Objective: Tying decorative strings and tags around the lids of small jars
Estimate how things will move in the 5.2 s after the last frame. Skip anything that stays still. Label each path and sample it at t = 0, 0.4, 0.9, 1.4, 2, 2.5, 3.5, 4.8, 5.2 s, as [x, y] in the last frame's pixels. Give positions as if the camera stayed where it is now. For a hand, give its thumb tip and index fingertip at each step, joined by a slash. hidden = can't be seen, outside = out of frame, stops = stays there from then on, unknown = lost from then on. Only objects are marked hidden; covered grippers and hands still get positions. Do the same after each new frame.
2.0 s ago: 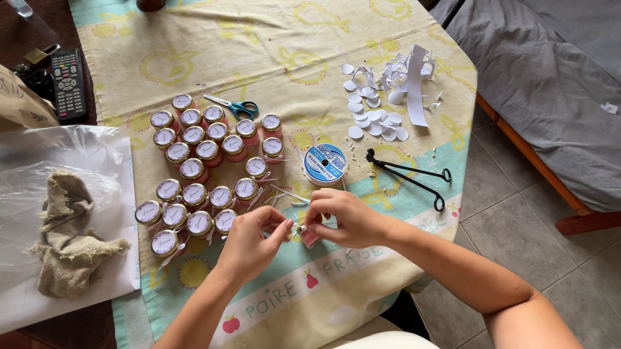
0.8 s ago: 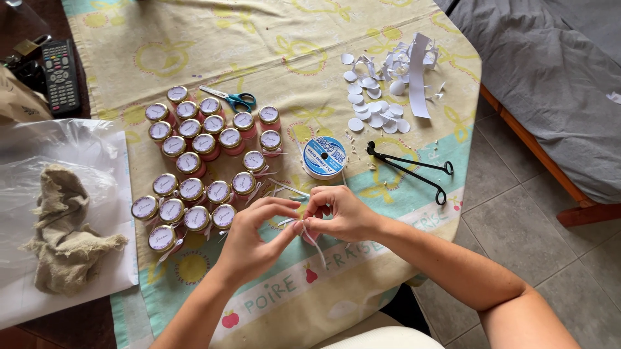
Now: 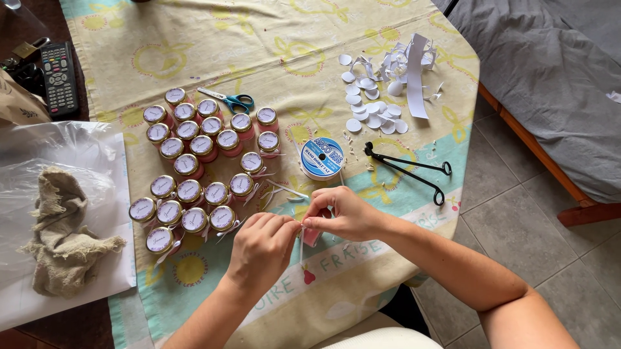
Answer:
small pink jar with gold lid: [310, 234] [310, 234] [312, 236] [312, 234] [310, 232] [296, 225] [304, 231] [294, 215] [295, 216]
short white ribbon tie: [303, 233] [306, 232] [302, 230] [304, 231] [305, 227] [302, 228] [303, 226] [289, 209] [290, 210]
left hand: [299, 225]/[299, 227] [306, 227]/[299, 227] [300, 234]/[293, 238] [298, 241]/[296, 249] [306, 238]/[294, 233] [307, 237]/[296, 211] [306, 236]/[298, 217] [290, 219]/[284, 204] [291, 220]/[286, 204]
right hand: [302, 223]/[308, 230] [305, 225]/[302, 225] [305, 224]/[314, 224] [312, 222]/[319, 220] [314, 246]/[304, 219] [307, 254]/[304, 222] [303, 225]/[304, 227] [297, 239]/[303, 241] [303, 241]/[311, 242]

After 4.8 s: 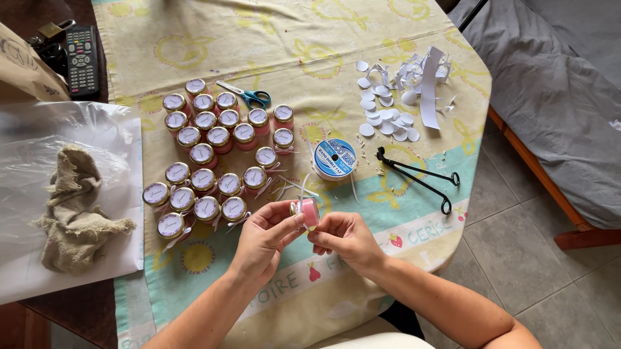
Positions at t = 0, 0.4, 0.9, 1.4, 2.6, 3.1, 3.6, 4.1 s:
small pink jar with gold lid: [306, 212] [307, 213] [316, 242] [319, 236] [321, 236] [321, 238] [320, 237] [316, 237]
short white ribbon tie: [302, 207] [302, 208] [320, 238] [320, 232] [317, 233] [316, 234] [318, 231] [311, 238]
left hand: [303, 216]/[296, 201] [303, 217]/[298, 201] [322, 251]/[317, 227] [323, 253]/[314, 226] [312, 236]/[311, 232] [314, 234]/[312, 229] [311, 239]/[309, 238] [319, 241]/[313, 216]
right hand: [307, 236]/[313, 239] [312, 239]/[321, 241] [350, 227]/[357, 226] [329, 236]/[320, 222] [320, 230]/[319, 223] [320, 229]/[322, 227] [321, 232]/[322, 218] [317, 256]/[316, 213]

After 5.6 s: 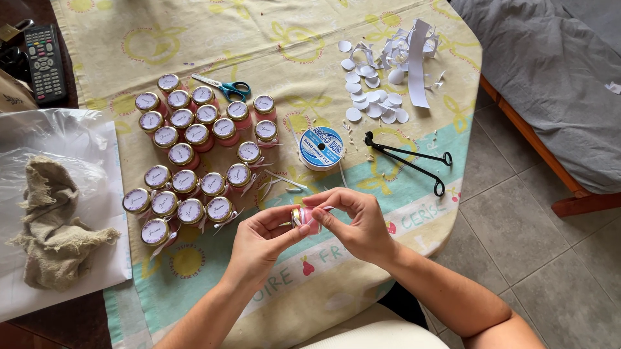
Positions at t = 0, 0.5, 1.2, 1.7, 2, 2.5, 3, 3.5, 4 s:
small pink jar with gold lid: [306, 219] [298, 209] [298, 210] [310, 222] stops
black wick trimmer: [408, 158] [408, 158] [408, 158] [408, 158] [410, 156] [410, 157] [377, 219] [364, 225] [369, 223]
left hand: [309, 230]/[304, 208] [296, 217]/[292, 201] [300, 222]/[293, 202] [319, 228]/[305, 219] [313, 232]/[298, 221] [315, 232]/[305, 219] [310, 217]/[313, 200] [312, 220]/[317, 189] [311, 220]/[313, 185]
right hand: [314, 213]/[315, 220] [309, 230]/[310, 234] [317, 222]/[328, 230] [441, 186]/[437, 168] [442, 187]/[439, 154] [439, 185]/[438, 177] [420, 235]/[405, 235] [403, 238]/[395, 239] [406, 243]/[402, 243]

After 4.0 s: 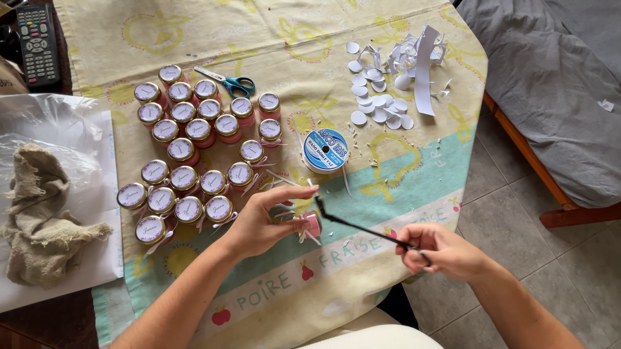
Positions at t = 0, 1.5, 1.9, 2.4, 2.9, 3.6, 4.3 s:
black wick trimmer: [370, 232] [365, 261] stops
short white ribbon tie: [305, 230] [309, 204] [309, 204] hidden hidden hidden hidden
left hand: [312, 226]/[316, 190] [311, 228]/[310, 227] [307, 228]/[309, 231] [311, 229]/[314, 227] stops
right hand: [405, 253]/[401, 253] [408, 288]/[395, 288] [404, 285]/[399, 287] [405, 288]/[407, 287] [401, 290]/[405, 288] [402, 287]/[397, 288] [403, 289]/[398, 285]

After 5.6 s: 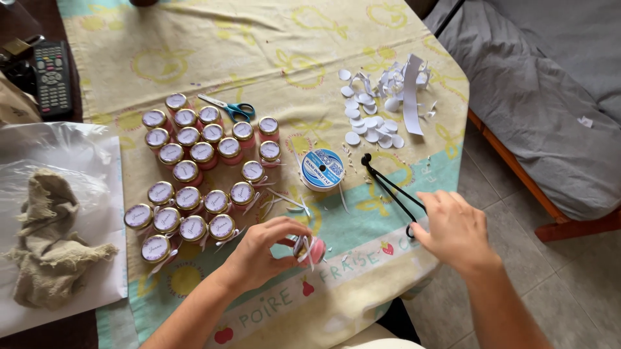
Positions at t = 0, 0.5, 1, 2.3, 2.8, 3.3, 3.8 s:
small pink jar with gold lid: [310, 249] [316, 261] [318, 264] [306, 142] [279, 103] stops
small pink jar with gold lid: [269, 129] [269, 129] [269, 129] [269, 129] [269, 129] [280, 135] [301, 252]
black wick trimmer: [394, 193] [414, 226] stops
short white ribbon tie: [307, 248] [314, 263] [321, 278] hidden hidden hidden hidden
left hand: [305, 260]/[309, 234] [301, 253]/[320, 236] [318, 285]/[311, 288] [249, 291]/[248, 295] unknown
right hand: [408, 225]/[413, 199] [329, 267]/[323, 251] [335, 274]/[330, 270] [302, 155]/[299, 133] [266, 114]/[268, 97] [268, 146]/[281, 128] [298, 167]/[304, 166]

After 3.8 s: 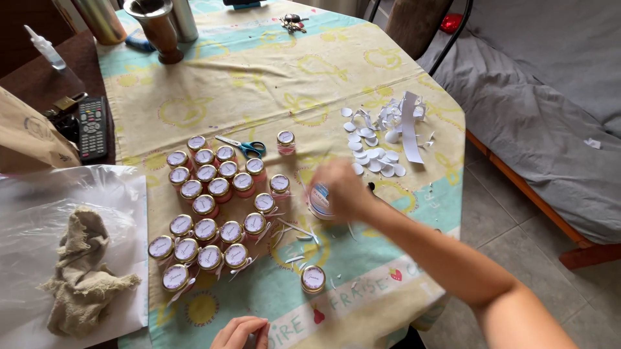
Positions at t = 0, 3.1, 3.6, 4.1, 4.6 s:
black wick trimmer: [373, 188] [373, 188] [402, 218] [402, 221] [377, 248]
long white ribbon piece: hidden [357, 285] [354, 303] stops
left hand: [267, 321]/[267, 322] [268, 317]/[270, 321] [302, 218]/[301, 218] [316, 225]/[322, 218] [334, 236]/[337, 215]
right hand: [306, 196]/[312, 195] [422, 336]/[402, 311] [424, 254]/[426, 229] [428, 254]/[425, 241] [410, 266]/[399, 274]

